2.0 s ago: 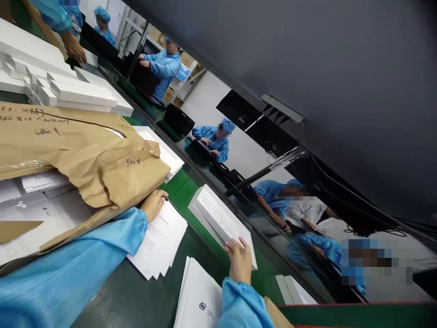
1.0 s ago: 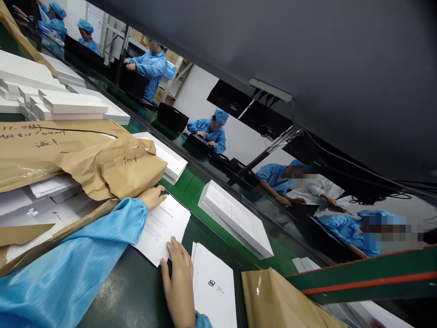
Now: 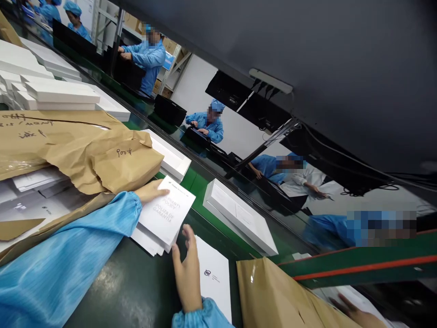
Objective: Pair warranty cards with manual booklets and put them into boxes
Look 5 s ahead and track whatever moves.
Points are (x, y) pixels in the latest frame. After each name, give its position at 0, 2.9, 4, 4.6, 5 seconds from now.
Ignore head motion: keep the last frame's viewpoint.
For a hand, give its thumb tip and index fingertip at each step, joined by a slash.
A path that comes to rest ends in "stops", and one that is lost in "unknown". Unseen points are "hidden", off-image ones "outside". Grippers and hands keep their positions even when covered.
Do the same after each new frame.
white warranty card: (167, 210) (189, 210) (183, 200) (197, 186) (191, 175)
white manual booklet: (214, 276) (227, 283) (205, 219) (226, 224) (228, 222)
left hand: (172, 193)/(175, 188) (183, 217)/(187, 209) (189, 223)/(191, 210) (186, 184)/(184, 182) (178, 168)/(169, 161)
right hand: (177, 246)/(182, 227) (261, 322)/(266, 326) (185, 244)/(188, 230) (229, 242)/(226, 237) (230, 239)/(227, 238)

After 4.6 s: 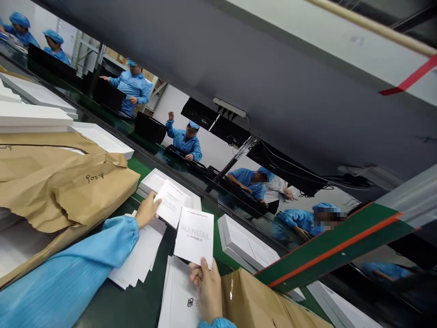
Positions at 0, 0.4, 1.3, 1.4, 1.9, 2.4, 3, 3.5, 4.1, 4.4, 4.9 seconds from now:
white warranty card: (171, 202) (167, 191) hidden hidden hidden hidden hidden hidden hidden hidden hidden
white manual booklet: (195, 237) (194, 233) (173, 196) (197, 219) stops
white warranty card: (143, 251) (143, 251) (143, 251) (143, 251) (143, 251) (143, 251) (143, 251) (150, 238) (167, 221) stops
left hand: (161, 201)/(159, 199) (153, 185)/(145, 179) (138, 203)/(142, 203) (137, 202)/(142, 202) (136, 198)/(140, 198) (140, 207)/(140, 199) (149, 205)/(154, 192) (144, 221)/(153, 217) (157, 219)/(162, 214) (151, 218)/(153, 214) (151, 218)/(153, 212)
right hand: (202, 256)/(200, 251) (202, 253)/(202, 253) (198, 212)/(200, 212) (198, 215)/(201, 214) (125, 281)/(131, 258) (136, 284)/(139, 257) (137, 278)/(140, 256) (137, 277)/(141, 259) (159, 277)/(160, 258) (201, 302)/(207, 301) (212, 290)/(218, 298)

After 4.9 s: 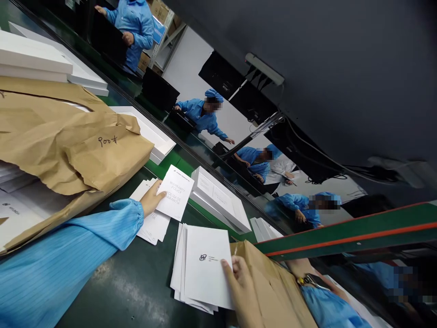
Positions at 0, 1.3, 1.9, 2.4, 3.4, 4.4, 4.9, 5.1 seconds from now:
white warranty card: (175, 192) (179, 193) (184, 195) (185, 196) (183, 192) (183, 196) stops
white manual booklet: (208, 265) (197, 211) (217, 214) (218, 215) (204, 211) (207, 215) stops
left hand: (168, 191)/(169, 184) (179, 207)/(185, 194) (177, 200)/(180, 191) (178, 201)/(181, 194) (180, 208)/(181, 201) stops
right hand: (225, 258)/(229, 264) (193, 224)/(192, 215) (210, 223)/(215, 213) (213, 224)/(217, 215) (195, 225)/(190, 229) (195, 225)/(189, 225) stops

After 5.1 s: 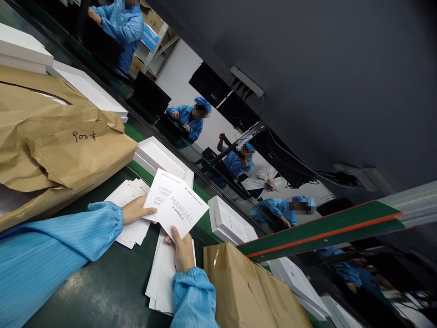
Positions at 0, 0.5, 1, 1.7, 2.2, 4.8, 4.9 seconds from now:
white warranty card: (160, 194) (165, 195) (168, 160) (174, 164) (174, 164) hidden hidden
white manual booklet: (182, 210) (191, 212) (195, 217) (190, 213) (193, 214) (213, 204) (213, 204)
white warranty card: (131, 200) (131, 200) (131, 200) (131, 200) (131, 200) (154, 210) (153, 206)
white manual booklet: (167, 276) (167, 276) (167, 276) (167, 276) (167, 276) (166, 204) (164, 202)
left hand: (159, 210)/(162, 202) (159, 211)/(160, 203) (160, 156)/(159, 159) (164, 162)/(162, 166) (160, 165)/(162, 160) (159, 193)/(162, 188) (161, 198)/(163, 189)
right hand: (175, 225)/(169, 226) (179, 225)/(174, 222) (182, 224)/(178, 223) (178, 222)/(169, 229) (178, 225)/(177, 223) (161, 218)/(165, 207) (152, 221)/(159, 205)

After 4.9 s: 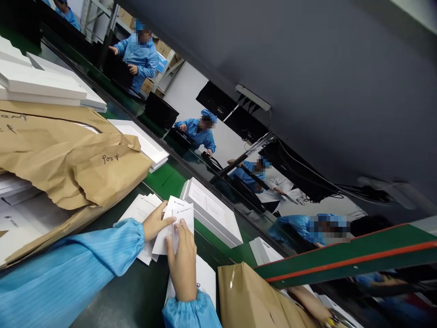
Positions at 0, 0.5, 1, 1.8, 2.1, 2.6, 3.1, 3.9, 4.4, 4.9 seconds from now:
white warranty card: (170, 224) (165, 208) (171, 212) stops
white manual booklet: (183, 222) (179, 233) (188, 227) stops
left hand: (176, 215)/(177, 206) (171, 206)/(171, 199) (172, 222)/(174, 211) (173, 218)/(176, 209) stops
right hand: (169, 238)/(174, 222) (189, 242)/(185, 230) (195, 239)/(194, 228) (186, 240)/(184, 235) stops

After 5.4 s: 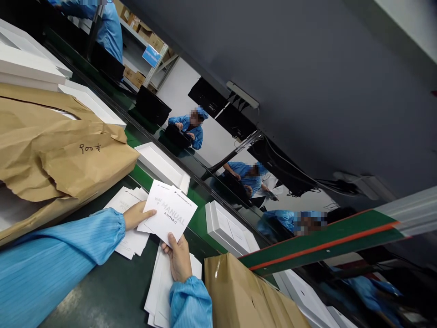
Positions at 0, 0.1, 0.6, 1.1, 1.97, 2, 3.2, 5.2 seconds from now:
white warranty card: (155, 201) (155, 202) (167, 201) (172, 173) (176, 179) (176, 179) hidden hidden
white manual booklet: (171, 215) (171, 215) (186, 215) (188, 218) (183, 221) (183, 221) (187, 184) (200, 199)
white warranty card: (126, 204) (126, 204) (126, 204) (126, 204) (126, 204) (126, 204) (126, 204) (157, 209)
left hand: (158, 211)/(161, 204) (158, 211)/(161, 205) (159, 214)/(161, 211) (160, 174)/(161, 174) (152, 192)/(153, 188) (149, 196)/(150, 189) (135, 207)/(132, 179) (154, 212)/(162, 205)
right hand: (171, 232)/(169, 228) (171, 232)/(169, 227) (180, 230)/(182, 224) (184, 230)/(186, 223) (179, 230)/(186, 222) (180, 230)/(187, 222) (201, 198)/(203, 198) unknown

